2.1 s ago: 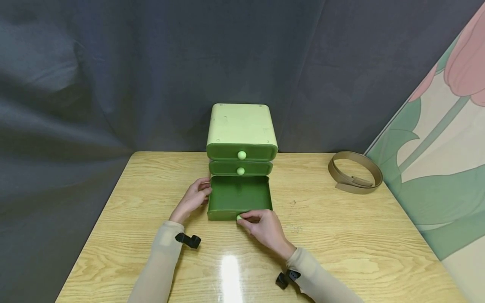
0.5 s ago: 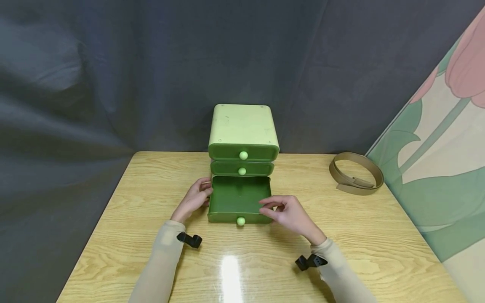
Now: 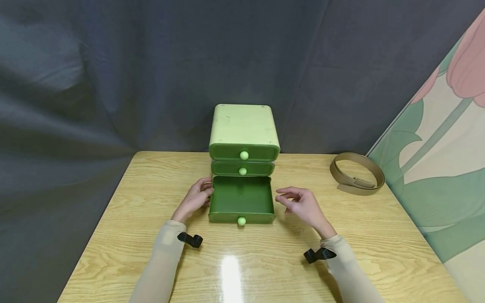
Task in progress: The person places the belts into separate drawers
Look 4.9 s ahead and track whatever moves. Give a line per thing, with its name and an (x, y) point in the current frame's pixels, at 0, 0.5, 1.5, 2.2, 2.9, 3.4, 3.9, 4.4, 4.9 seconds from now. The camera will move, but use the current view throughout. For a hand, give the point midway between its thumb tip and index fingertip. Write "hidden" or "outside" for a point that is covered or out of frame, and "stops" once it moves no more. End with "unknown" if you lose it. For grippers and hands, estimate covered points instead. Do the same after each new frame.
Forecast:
right hand: (282, 196) (291, 193) (306, 193) (311, 193) (322, 191) (332, 188) (347, 183) (364, 179) (367, 183)

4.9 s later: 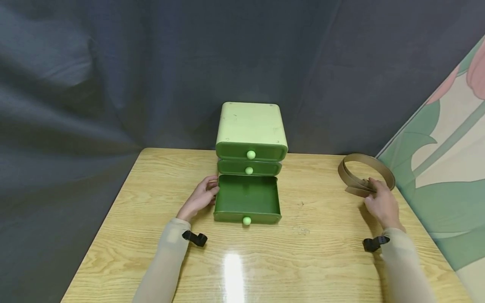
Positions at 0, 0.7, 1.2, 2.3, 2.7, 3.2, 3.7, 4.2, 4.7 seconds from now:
right hand: (376, 186) (368, 188) (365, 193) (365, 194) (362, 194) (365, 192) (368, 192) (367, 195) (365, 195)

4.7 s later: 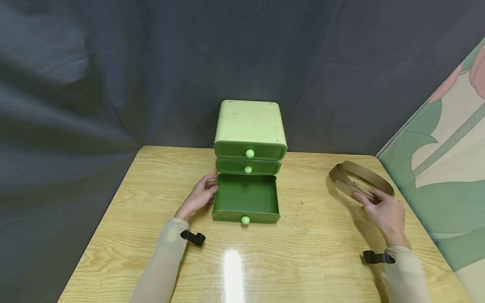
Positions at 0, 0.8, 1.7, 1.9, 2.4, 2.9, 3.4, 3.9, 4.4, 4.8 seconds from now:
coiled tan belt: (361, 182) (353, 186) (343, 189) (341, 189) (332, 189) (327, 191) (324, 191) (321, 192) (315, 193) (312, 194)
right hand: (365, 195) (358, 201) (351, 205) (350, 205) (343, 208) (339, 209) (337, 210) (332, 212) (328, 213) (325, 214)

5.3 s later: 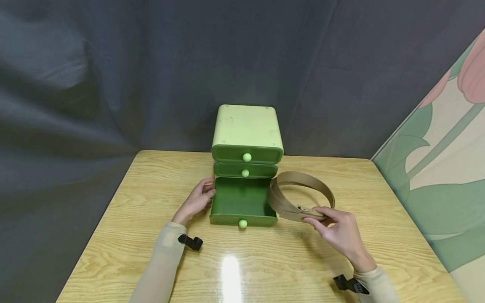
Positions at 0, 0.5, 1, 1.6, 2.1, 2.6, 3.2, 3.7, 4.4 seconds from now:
coiled tan belt: (301, 197) (297, 197) (290, 200) (284, 200) (277, 201) (266, 203) (259, 202) (254, 202) (249, 200)
right hand: (314, 217) (310, 218) (305, 221) (299, 217) (291, 216) (281, 218) (273, 216) (267, 214) (260, 210)

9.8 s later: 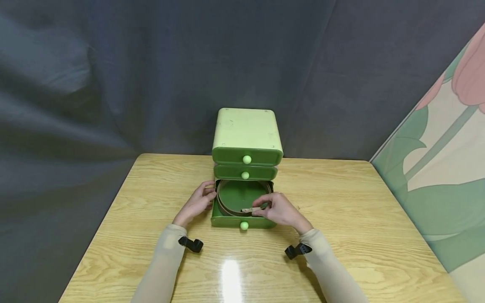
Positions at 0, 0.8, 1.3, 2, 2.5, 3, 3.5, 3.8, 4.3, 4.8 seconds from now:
right hand: (258, 211) (260, 210) (256, 218) (252, 227) (248, 232) (247, 232) (246, 230) (245, 230) (247, 228) (247, 224)

